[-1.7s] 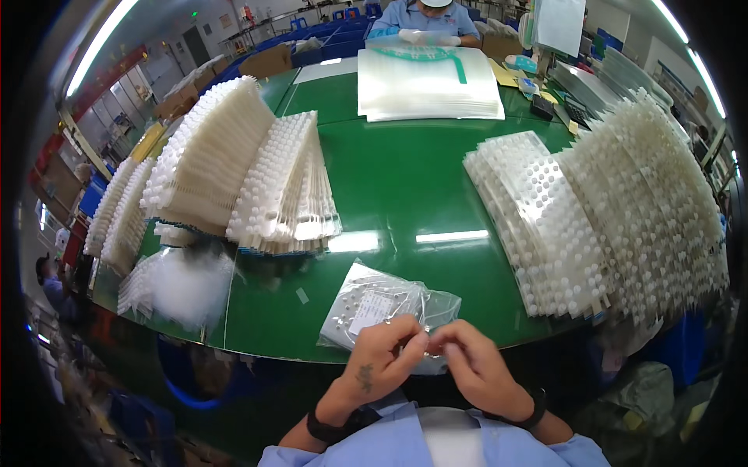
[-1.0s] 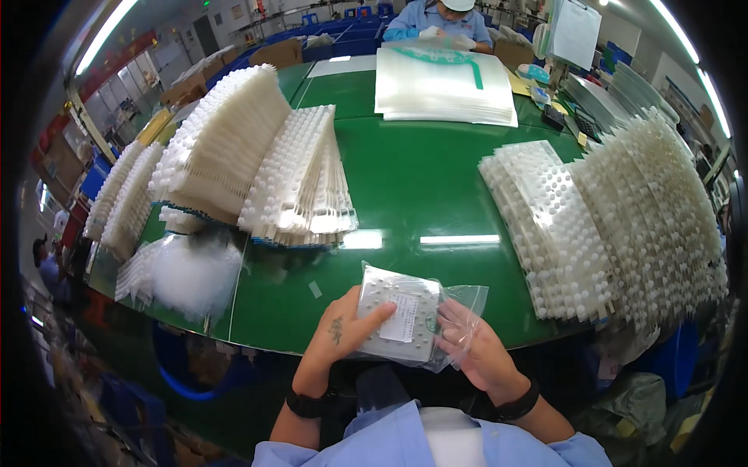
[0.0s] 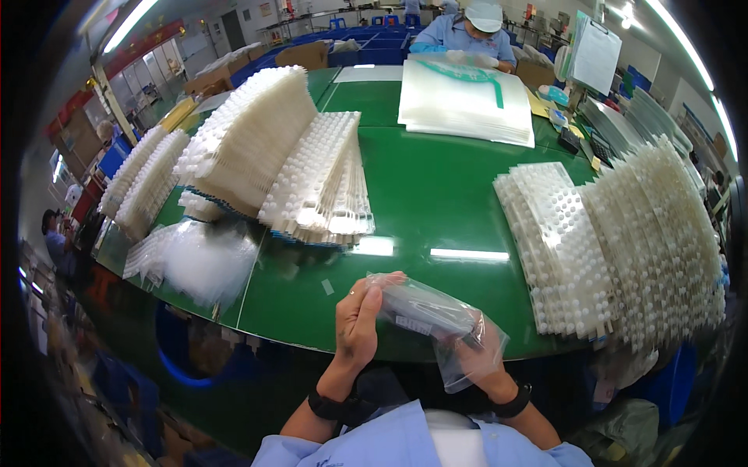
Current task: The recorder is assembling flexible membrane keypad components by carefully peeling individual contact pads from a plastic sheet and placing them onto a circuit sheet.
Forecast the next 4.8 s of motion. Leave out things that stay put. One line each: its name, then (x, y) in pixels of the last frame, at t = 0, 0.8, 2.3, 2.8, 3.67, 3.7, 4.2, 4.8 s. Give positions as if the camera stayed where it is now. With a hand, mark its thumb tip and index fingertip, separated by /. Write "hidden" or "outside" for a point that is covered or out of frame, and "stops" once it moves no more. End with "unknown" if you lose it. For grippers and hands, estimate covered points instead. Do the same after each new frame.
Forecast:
clear plastic bag: (432, 321) (290, 250) hidden hidden hidden hidden hidden hidden
stack of small contact pad sheets: (428, 312) (472, 313) (457, 305) (446, 325) (448, 355) (448, 357) (417, 369) (450, 326)
left hand: (374, 286)/(395, 277) (226, 282)/(238, 296) (331, 325)/(317, 293) (421, 330)/(420, 303) (412, 333)/(437, 327) (410, 333)/(440, 329) (377, 345)/(399, 342) (416, 323)/(414, 277)
right hand: (445, 335)/(446, 312) (502, 322)/(489, 304) (470, 327)/(473, 309) (452, 346)/(463, 318) (462, 370)/(450, 344) (460, 370)/(447, 344) (473, 361)/(427, 357) (457, 343)/(458, 315)

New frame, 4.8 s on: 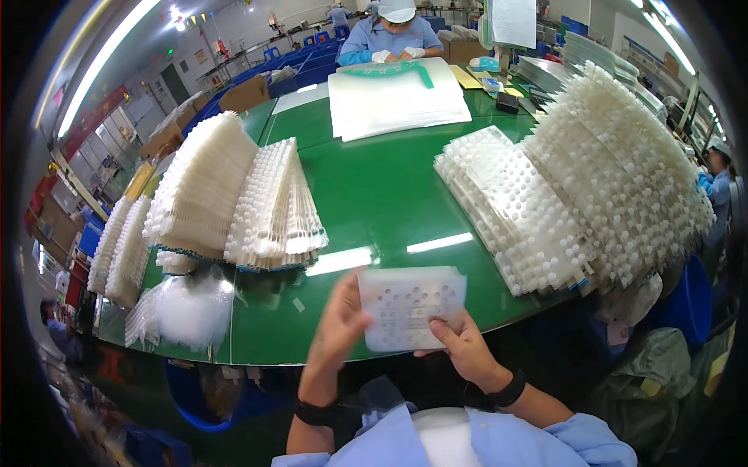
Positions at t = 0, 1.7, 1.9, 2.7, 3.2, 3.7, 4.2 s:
stack of small contact pad sheets: (410, 308) (419, 352) (414, 349) (421, 342) (429, 331) (428, 330) (439, 293)
left hand: (377, 313)/(372, 272) (391, 317)/(424, 322) (382, 317)/(421, 322) (385, 336)/(395, 316) (390, 324)/(400, 315) (387, 327)/(409, 316) (410, 337)/(412, 300)
right hand: (430, 324)/(427, 298) (449, 346)/(425, 334) (449, 344)/(419, 336) (444, 340)/(430, 323) (458, 323)/(444, 314) (461, 316)/(431, 317) (467, 298)/(451, 288)

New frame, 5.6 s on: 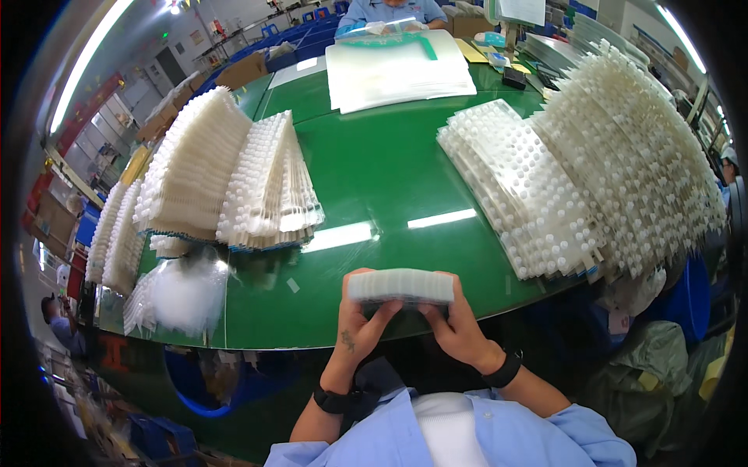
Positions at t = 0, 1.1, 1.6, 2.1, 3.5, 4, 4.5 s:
stack of small contact pad sheets: (401, 288) (400, 328) (379, 312) (259, 321) (235, 310) stops
left hand: (396, 306)/(378, 276) (359, 315)/(400, 317) (348, 323)/(338, 296) (233, 337)/(243, 325) (254, 327)/(243, 314) (255, 253)/(238, 221) (257, 225)/(254, 210)
right hand: (422, 308)/(426, 278) (435, 333)/(404, 320) (408, 334)/(404, 301) (370, 385)/(342, 317) (485, 302)/(482, 287) (484, 299)/(476, 279) (491, 300)/(481, 279)

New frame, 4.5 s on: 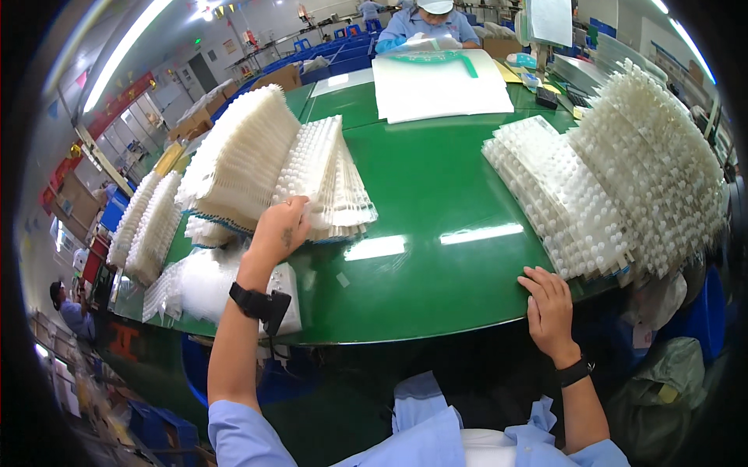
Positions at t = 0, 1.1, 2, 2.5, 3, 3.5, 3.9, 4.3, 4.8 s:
clear keypad circuit sheet with white domes: hidden (413, 240) (402, 227) (392, 241) (402, 243) stops
clear keypad circuit sheet with white domes: hidden hidden (486, 173) (459, 234) (472, 230) (451, 229) (453, 227) (455, 237) (455, 237)
clear keypad circuit sheet with white domes: hidden hidden (488, 172) (459, 234) (433, 238) (364, 211) (358, 213) stops
left hand: (306, 218)/(303, 204) (403, 336)/(393, 301) (423, 322)/(418, 289) (399, 326)/(396, 305) (414, 264)/(414, 242) (356, 247)/(346, 215) (334, 310)/(311, 284) (290, 320)/(272, 303) (473, 356)/(481, 331)
right hand: (533, 301)/(525, 280) (417, 326)/(412, 279) (534, 219)/(527, 196) (461, 323)/(451, 295) (441, 335)/(433, 298) (468, 327)/(460, 297) (479, 327)/(468, 298) (484, 333)/(481, 295) (513, 353)/(499, 343)

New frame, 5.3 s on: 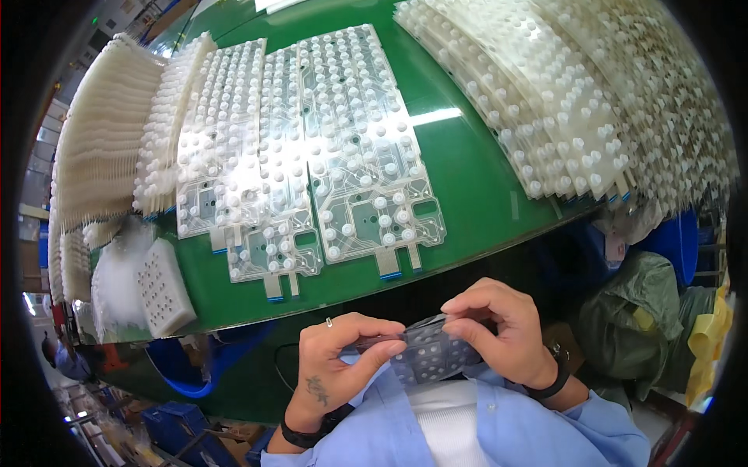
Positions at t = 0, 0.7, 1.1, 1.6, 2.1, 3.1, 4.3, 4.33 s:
clear keypad circuit sheet with white domes: (362, 146) (362, 146) (373, 164) (376, 170) (376, 170) (376, 171) (381, 159) (381, 159)
single clear contact pad sheet: (428, 351) (432, 303) (453, 319) (456, 314) (455, 315) (453, 316) (445, 333) (444, 331)
tiny clear contact pad: hidden hidden (468, 250) (450, 243) (450, 243) (450, 245) hidden hidden
left hand: (396, 345)/(394, 327) (393, 318)/(377, 312) (422, 336)/(407, 328) (429, 329)/(411, 321) unknown
right hand: (451, 330)/(444, 307) (501, 295)/(504, 281) (481, 241)/(477, 236) (469, 235)/(462, 230) (468, 234)/(462, 230) (474, 247)/(460, 233) (469, 327)/(471, 307) (468, 328)/(471, 309)

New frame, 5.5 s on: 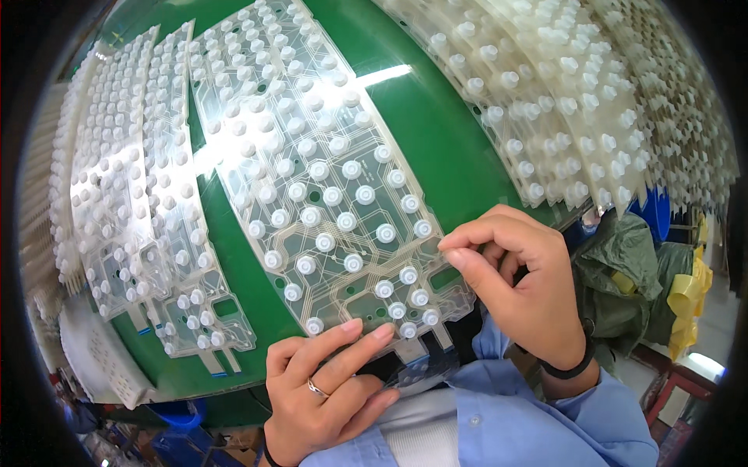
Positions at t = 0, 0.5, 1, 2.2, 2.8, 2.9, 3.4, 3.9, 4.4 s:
clear keypad circuit sheet with white domes: (175, 198) (175, 198) (175, 198) (218, 224) (220, 220) (221, 223) (229, 233) stops
clear keypad circuit sheet with white domes: (316, 175) (316, 175) (318, 177) (329, 182) (345, 133) stops
single clear contact pad sheet: (425, 369) (426, 371) (428, 372) (384, 408) (379, 393) (387, 393) (382, 390) stops
tiny clear contact pad: hidden hidden hidden hidden (388, 300) (381, 320) (353, 319) stops
left hand: (390, 393)/(361, 394) (391, 395)/(362, 396) (393, 397)/(363, 396) (358, 411)/(339, 409) (345, 405)/(321, 407) (351, 410)/(324, 408) (357, 406)/(328, 401) stops
right hand: (456, 253)/(453, 245) (456, 252)/(453, 242) (456, 254)/(452, 243) (406, 400)/(395, 390) (409, 298)/(407, 291) (399, 310)/(396, 306) (372, 311)/(370, 307) stops

